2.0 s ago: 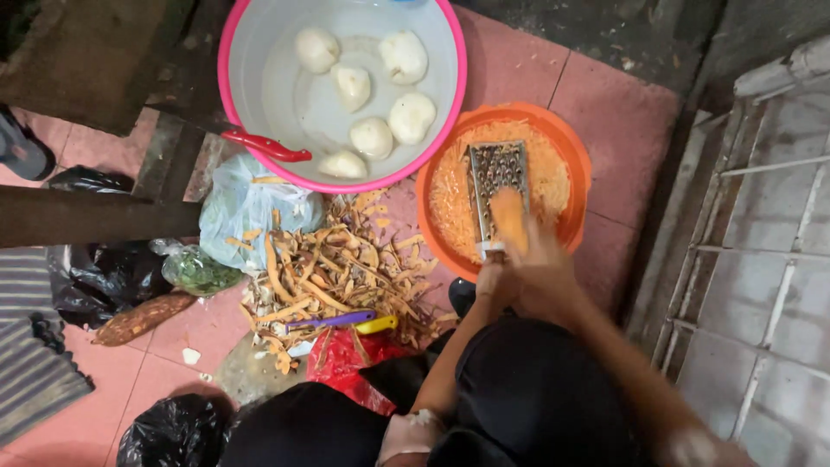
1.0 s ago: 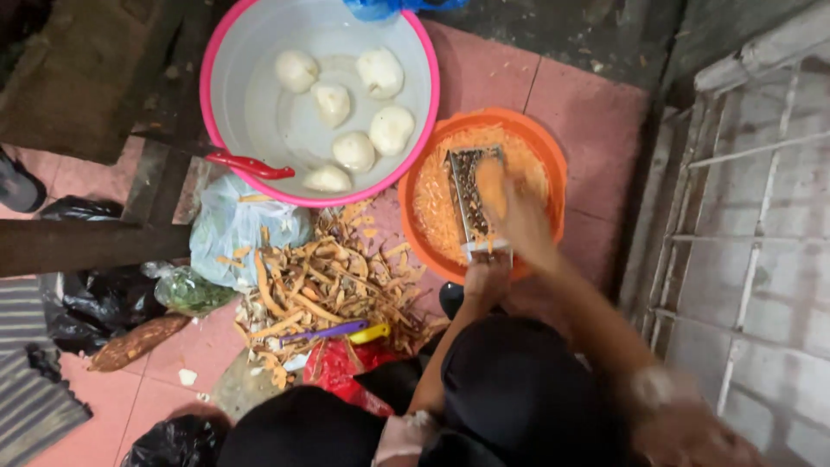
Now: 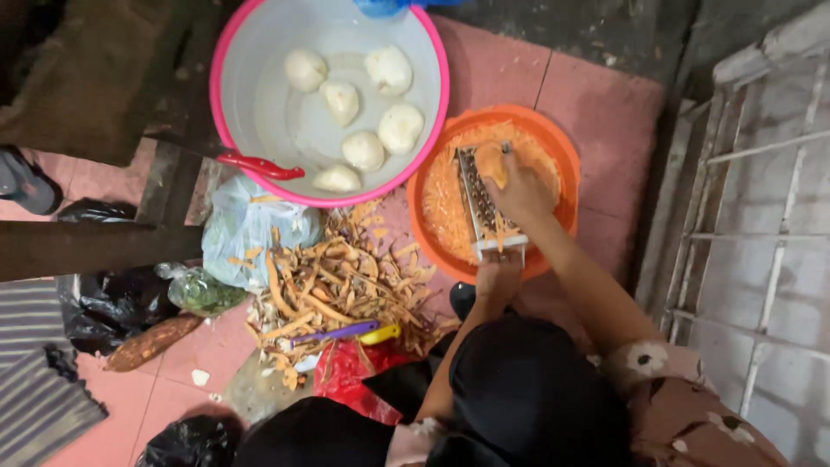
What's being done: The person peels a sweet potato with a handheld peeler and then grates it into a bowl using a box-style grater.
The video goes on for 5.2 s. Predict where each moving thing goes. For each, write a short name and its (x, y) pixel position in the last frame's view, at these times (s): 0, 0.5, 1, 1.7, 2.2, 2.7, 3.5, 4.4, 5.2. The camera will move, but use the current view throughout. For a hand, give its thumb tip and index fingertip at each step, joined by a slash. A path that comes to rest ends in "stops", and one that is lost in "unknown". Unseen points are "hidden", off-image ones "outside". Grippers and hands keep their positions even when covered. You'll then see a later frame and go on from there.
peeled orange sweet potato: (492, 163) (488, 152) (494, 140) (505, 241) (510, 239) (491, 229) (495, 150) (515, 195) (497, 210)
left hand: (514, 268)/(509, 252) (511, 264)/(506, 253) (508, 268)/(500, 253) (510, 279)/(508, 268) (513, 281)/(504, 275) (510, 266)/(510, 246) (508, 265)/(504, 257) stops
right hand: (487, 181)/(507, 158) (483, 170)/(505, 149) (490, 155)/(510, 133) (503, 258)/(517, 230) (511, 277)/(513, 264) (488, 258)/(505, 225) (487, 169)/(506, 147) (518, 202)/(527, 178) (493, 223)/(503, 197)

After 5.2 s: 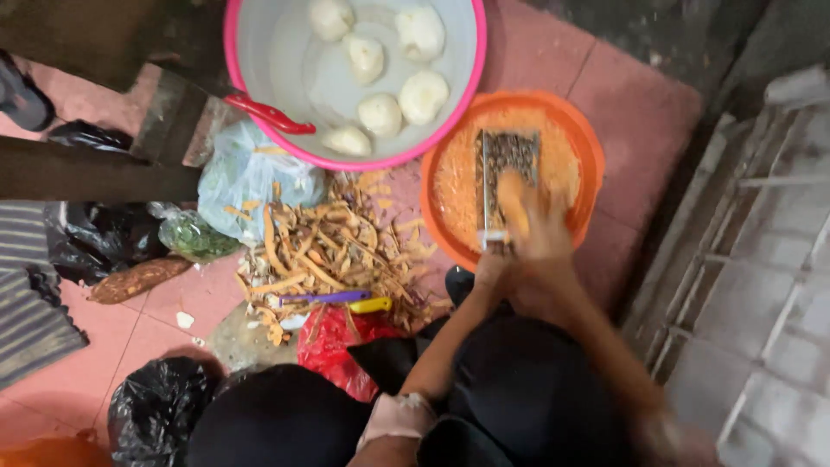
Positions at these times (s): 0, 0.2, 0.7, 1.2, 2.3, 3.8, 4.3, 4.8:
peeled orange sweet potato: (514, 200) (515, 150) (513, 195) (524, 218) (512, 226) (502, 159) (511, 133) (501, 139)
right hand: (508, 213)/(522, 188) (511, 167)/(526, 139) (517, 220)/(522, 182) (523, 230)/(533, 199) (509, 236)/(521, 207) (500, 171)/(516, 154) (507, 142)/(526, 119) (500, 141)/(522, 120)

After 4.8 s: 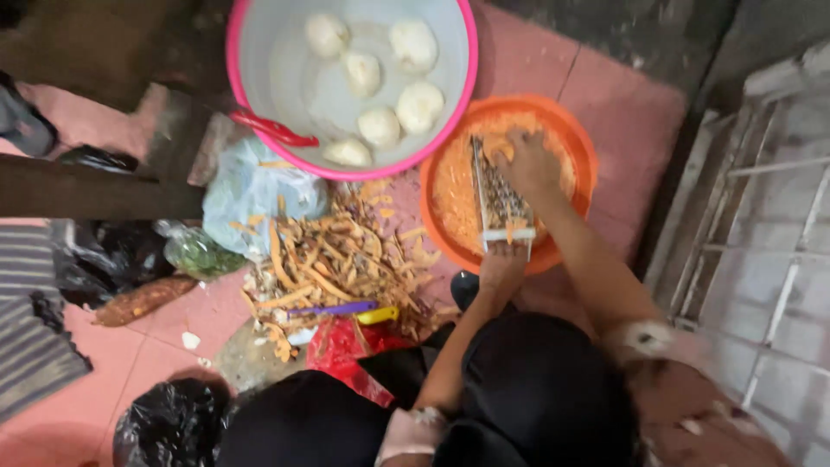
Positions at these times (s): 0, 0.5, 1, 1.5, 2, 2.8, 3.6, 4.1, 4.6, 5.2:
peeled orange sweet potato: (499, 147) (501, 148) (503, 140) (510, 148) (514, 172) (493, 170) (500, 216) (515, 201) (511, 206) (488, 174)
left hand: (519, 258)/(516, 246) (514, 253)/(512, 241) (513, 254)/(508, 248) (513, 260)/(510, 250) (518, 258)/(515, 250) (519, 262)/(516, 249) (501, 262)/(495, 240) (500, 262)/(497, 252) (498, 257)/(496, 251) (490, 253)/(488, 240)
right hand: (498, 149)/(518, 128) (498, 155)/(514, 134) (497, 144)/(512, 127) (510, 165)/(526, 144) (514, 179)/(528, 157) (490, 185)/(507, 165) (506, 239)/(507, 216) (512, 214)/(530, 182) (506, 220)/(520, 193) (479, 186)/(490, 163)

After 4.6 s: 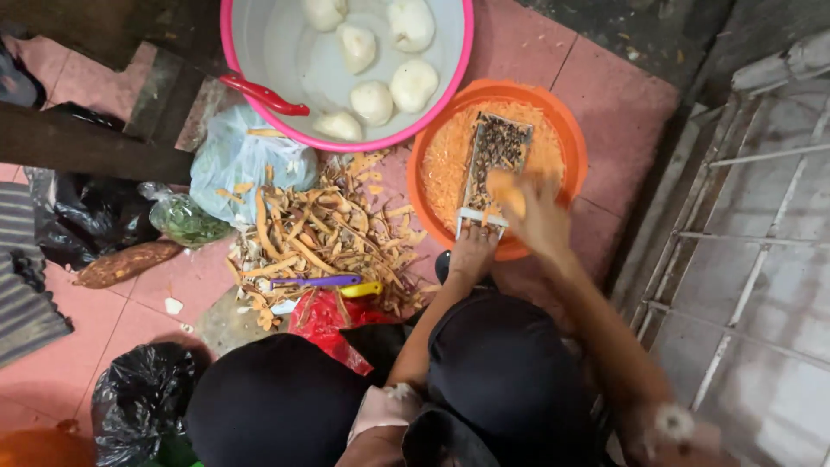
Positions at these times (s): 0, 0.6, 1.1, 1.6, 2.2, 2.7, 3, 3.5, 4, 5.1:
peeled orange sweet potato: (507, 193) (487, 161) (482, 149) (485, 160) (485, 137) (516, 145) (483, 155) (482, 141) (486, 144) (533, 124)
metal box grater with white handle: (493, 167) (484, 167) (484, 175) (487, 180) (483, 175) (484, 187) (482, 182) (484, 177) (485, 183) (479, 182)
left hand: (490, 244)/(488, 239) (482, 240)/(481, 227) (485, 249)/(483, 241) (486, 253)/(485, 240) (483, 247)/(481, 236) (486, 252)/(484, 242) (487, 254)/(486, 243) (488, 261)/(484, 246) (486, 257)/(483, 247) (493, 275)/(481, 232)
right hand: (501, 207)/(516, 181) (477, 172)/(489, 149) (481, 175)/(495, 150) (481, 178)/(496, 153) (479, 149)/(497, 125) (524, 161)/(542, 139) (480, 167)/(494, 141) (477, 149)/(493, 131) (485, 149)/(503, 127) (544, 119)/(549, 118)

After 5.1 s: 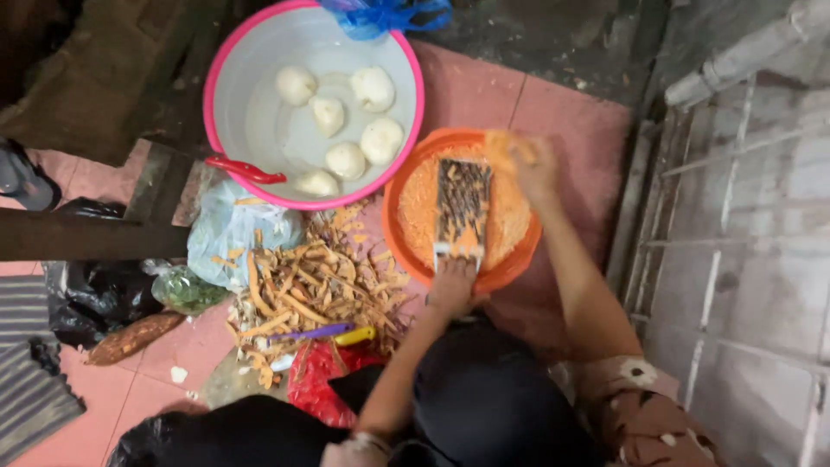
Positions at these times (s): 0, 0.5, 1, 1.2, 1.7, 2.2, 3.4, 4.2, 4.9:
peeled orange sweet potato: (504, 149) (576, 166) (558, 187) (516, 209) (490, 254) (511, 257) (486, 231) (474, 255) (450, 184)
metal box grater with white handle: (463, 208) (516, 211) (454, 197) (451, 214) (470, 210) (474, 211) (469, 208) (472, 204) (462, 220)
left hand: (488, 295)/(471, 254) (536, 208)/(514, 203) (485, 248)/(466, 241) (474, 289)/(456, 279) (482, 283)/(479, 281) (481, 283)/(476, 273) (476, 283)/(473, 283) (478, 287)/(476, 280) (477, 293)/(478, 278)
right hand: (513, 144)/(518, 142) (596, 163)/(597, 152) (580, 180)/(575, 175) (520, 210)/(524, 199) (494, 266)/(502, 242) (503, 267)/(512, 243) (480, 243)/(492, 216) (470, 269)/(471, 240) (448, 199)/(453, 172)

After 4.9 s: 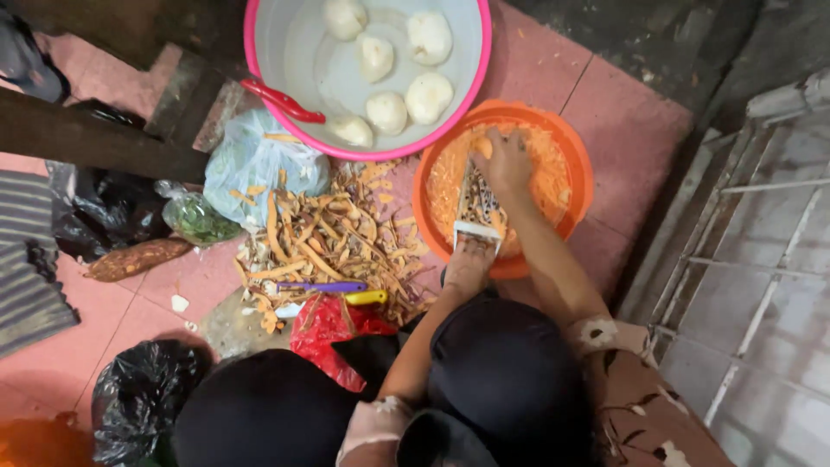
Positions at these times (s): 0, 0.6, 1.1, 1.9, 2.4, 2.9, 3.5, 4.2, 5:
peeled orange sweet potato: (484, 148) (499, 167) (494, 186) (494, 139) (475, 158) (481, 161) (498, 183) (488, 211) (503, 208)
right hand: (478, 163)/(490, 135) (492, 175)/(505, 155) (489, 197)/(500, 174) (488, 147)/(504, 127) (468, 164)/(479, 140) (477, 167)/(491, 148) (492, 192)/(506, 171) (479, 221)/(494, 198) (494, 218)/(509, 192)

